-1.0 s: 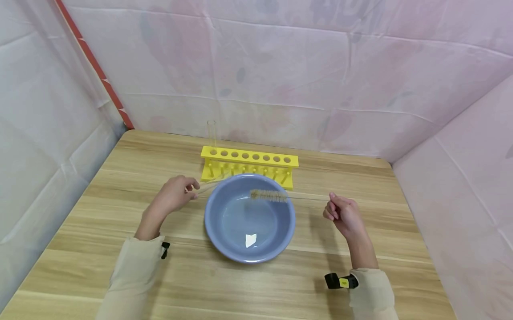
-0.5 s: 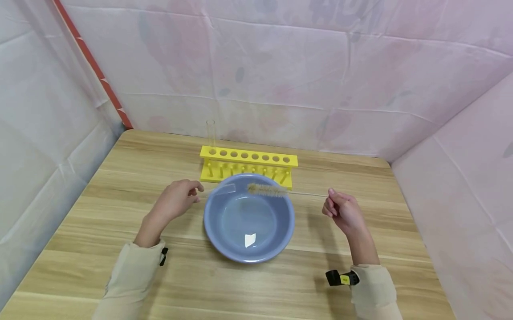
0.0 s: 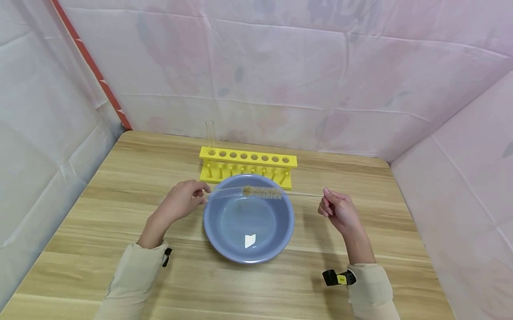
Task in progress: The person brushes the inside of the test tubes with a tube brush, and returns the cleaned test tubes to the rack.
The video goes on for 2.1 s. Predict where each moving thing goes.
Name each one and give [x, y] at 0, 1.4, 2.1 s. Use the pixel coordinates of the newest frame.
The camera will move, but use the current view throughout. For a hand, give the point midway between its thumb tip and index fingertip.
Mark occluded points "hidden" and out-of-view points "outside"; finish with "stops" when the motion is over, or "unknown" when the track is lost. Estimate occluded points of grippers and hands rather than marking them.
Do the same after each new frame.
left hand: [213, 199] [216, 202] [225, 204]

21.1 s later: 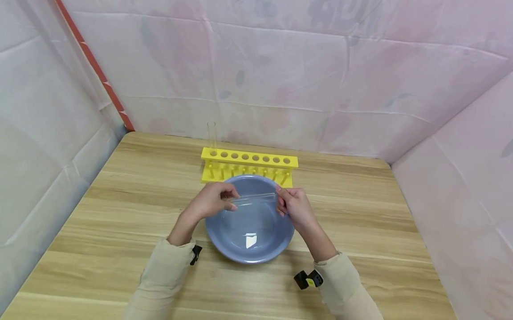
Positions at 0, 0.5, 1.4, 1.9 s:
clear glass test tube: [247, 199] [246, 199] [243, 198] [234, 202]
left hand: [244, 206] [243, 207] [238, 206] [228, 209]
right hand: [289, 198] [289, 200] [295, 199] [303, 199]

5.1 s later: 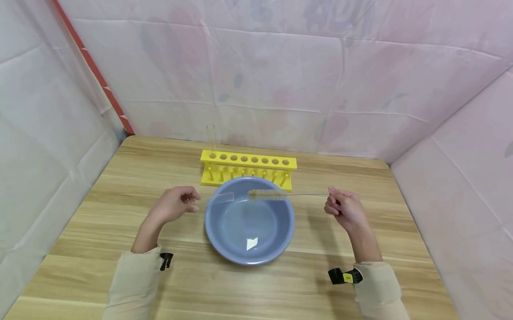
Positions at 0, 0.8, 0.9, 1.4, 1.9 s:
clear glass test tube: [209, 200] [216, 202] [216, 202] [218, 204] [224, 205]
wire-handled tube brush: [287, 195] [277, 197] [277, 197] [276, 199] [264, 199]
left hand: [204, 207] [211, 209] [212, 209] [212, 210] [218, 210]
right hand: [342, 198] [333, 199] [332, 199] [331, 198] [317, 198]

